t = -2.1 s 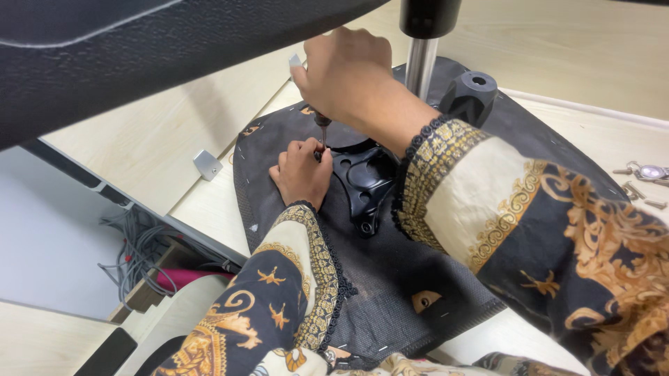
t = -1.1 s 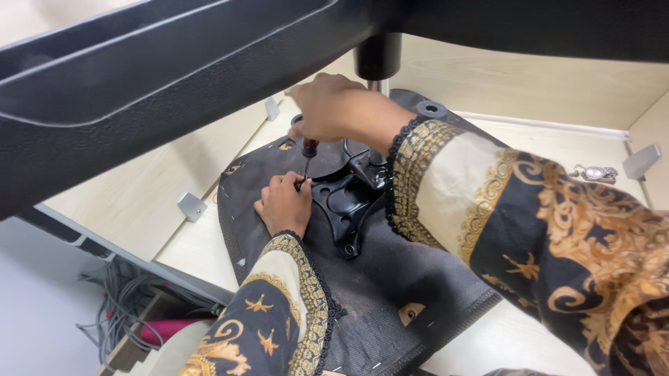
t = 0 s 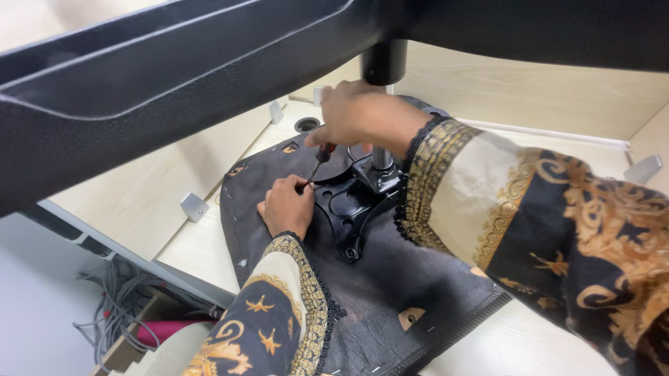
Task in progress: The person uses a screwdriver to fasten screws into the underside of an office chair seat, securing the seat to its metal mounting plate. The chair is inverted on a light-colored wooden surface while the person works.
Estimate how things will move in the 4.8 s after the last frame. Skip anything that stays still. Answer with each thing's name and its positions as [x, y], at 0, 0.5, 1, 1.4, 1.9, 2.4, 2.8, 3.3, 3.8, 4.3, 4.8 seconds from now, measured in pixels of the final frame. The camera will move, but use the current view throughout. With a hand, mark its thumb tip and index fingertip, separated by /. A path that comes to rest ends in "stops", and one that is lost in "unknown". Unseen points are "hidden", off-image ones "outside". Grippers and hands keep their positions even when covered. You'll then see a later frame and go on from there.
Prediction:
red and black screwdriver: [325, 151] [314, 156] [307, 148] [316, 147] [307, 150] [316, 150] [309, 149] [317, 146] [323, 148] [316, 146] [327, 159]
right hand: [314, 145]/[344, 112] [329, 145]/[315, 130] [308, 135]/[309, 135] [302, 130]/[325, 115] [310, 141]/[295, 137] [326, 137]/[313, 136] [296, 127]/[308, 116] [303, 128]/[322, 109] [314, 131]/[328, 117] [302, 129]/[329, 110] [327, 149]/[339, 120]

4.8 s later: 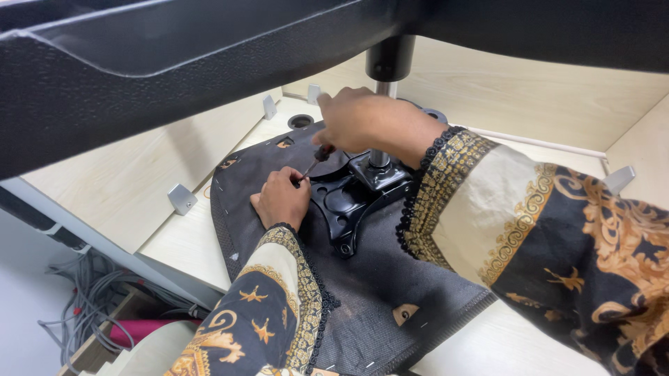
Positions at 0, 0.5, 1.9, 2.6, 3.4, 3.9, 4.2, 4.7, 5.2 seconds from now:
red and black screwdriver: [323, 153] [316, 145] [319, 149] [336, 152] [340, 173] [339, 174] [339, 176] [338, 174] [337, 181]
left hand: [306, 180]/[300, 180] [305, 180]/[299, 178] [307, 180]/[299, 178] [308, 181]/[291, 170] [306, 182]/[296, 187] stops
right hand: [324, 142]/[336, 114] [305, 137]/[320, 109] [329, 142]/[317, 137] [345, 162]/[355, 151] [343, 187]/[360, 172] [342, 188]/[360, 173] [342, 189]/[359, 174] [341, 184]/[359, 175] [341, 195]/[353, 177]

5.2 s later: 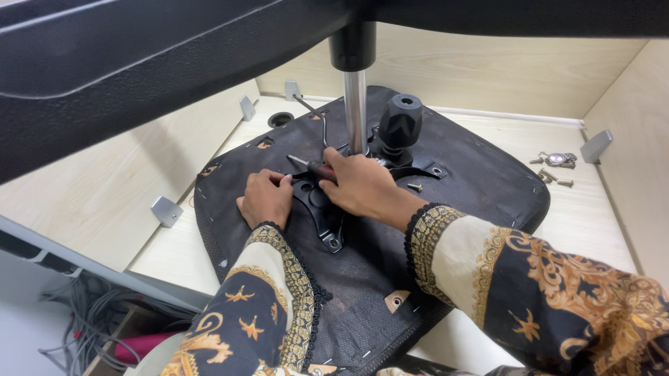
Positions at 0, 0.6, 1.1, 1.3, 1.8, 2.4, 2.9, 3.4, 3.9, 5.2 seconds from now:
right hand: [323, 184]/[334, 164] [333, 205]/[347, 187] [329, 199]/[338, 175] [326, 201]/[335, 172] [326, 195]/[340, 174] stops

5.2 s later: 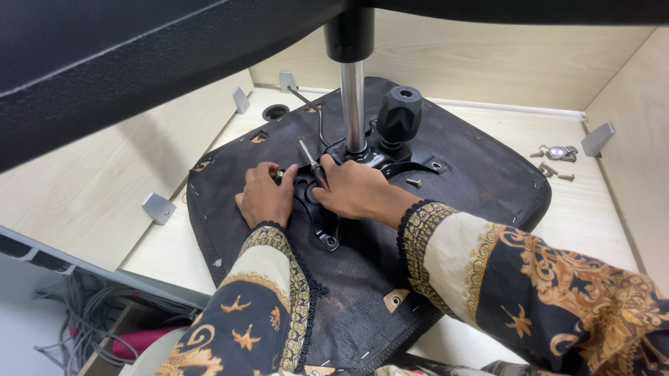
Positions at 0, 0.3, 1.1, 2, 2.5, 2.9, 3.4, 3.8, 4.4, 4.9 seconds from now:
right hand: [318, 191]/[333, 170] [318, 192]/[334, 171] [318, 192]/[333, 171] [316, 193]/[332, 170] [317, 195]/[334, 177] [316, 195]/[335, 187] [317, 193]/[337, 195] stops

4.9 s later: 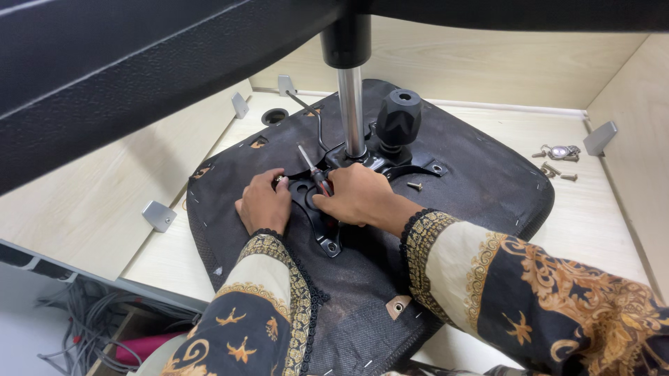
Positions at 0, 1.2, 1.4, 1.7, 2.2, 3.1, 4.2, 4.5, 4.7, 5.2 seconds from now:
red and black screwdriver: [318, 175] [321, 177] [326, 185] [432, 179] [574, 197] [591, 207] [570, 212] stops
small metal screw: [280, 179] [278, 172] [291, 171] [396, 176] [464, 174] [564, 172] hidden hidden hidden hidden
left hand: [286, 176]/[281, 170] [288, 166]/[274, 172] [294, 163]/[290, 169] [402, 173]/[401, 169] [528, 184]/[539, 169] [559, 193]/[559, 180] [500, 205]/[502, 188] [445, 205]/[452, 191] [428, 207]/[437, 193] [414, 209]/[421, 197]
right hand: [317, 199]/[340, 203] [321, 197]/[341, 194] [340, 206]/[349, 187] [435, 197]/[443, 179] [563, 215]/[575, 210] [570, 232]/[602, 223] [535, 215]/[529, 200] [482, 204]/[472, 199] [466, 204]/[461, 197] [468, 202]/[467, 197]

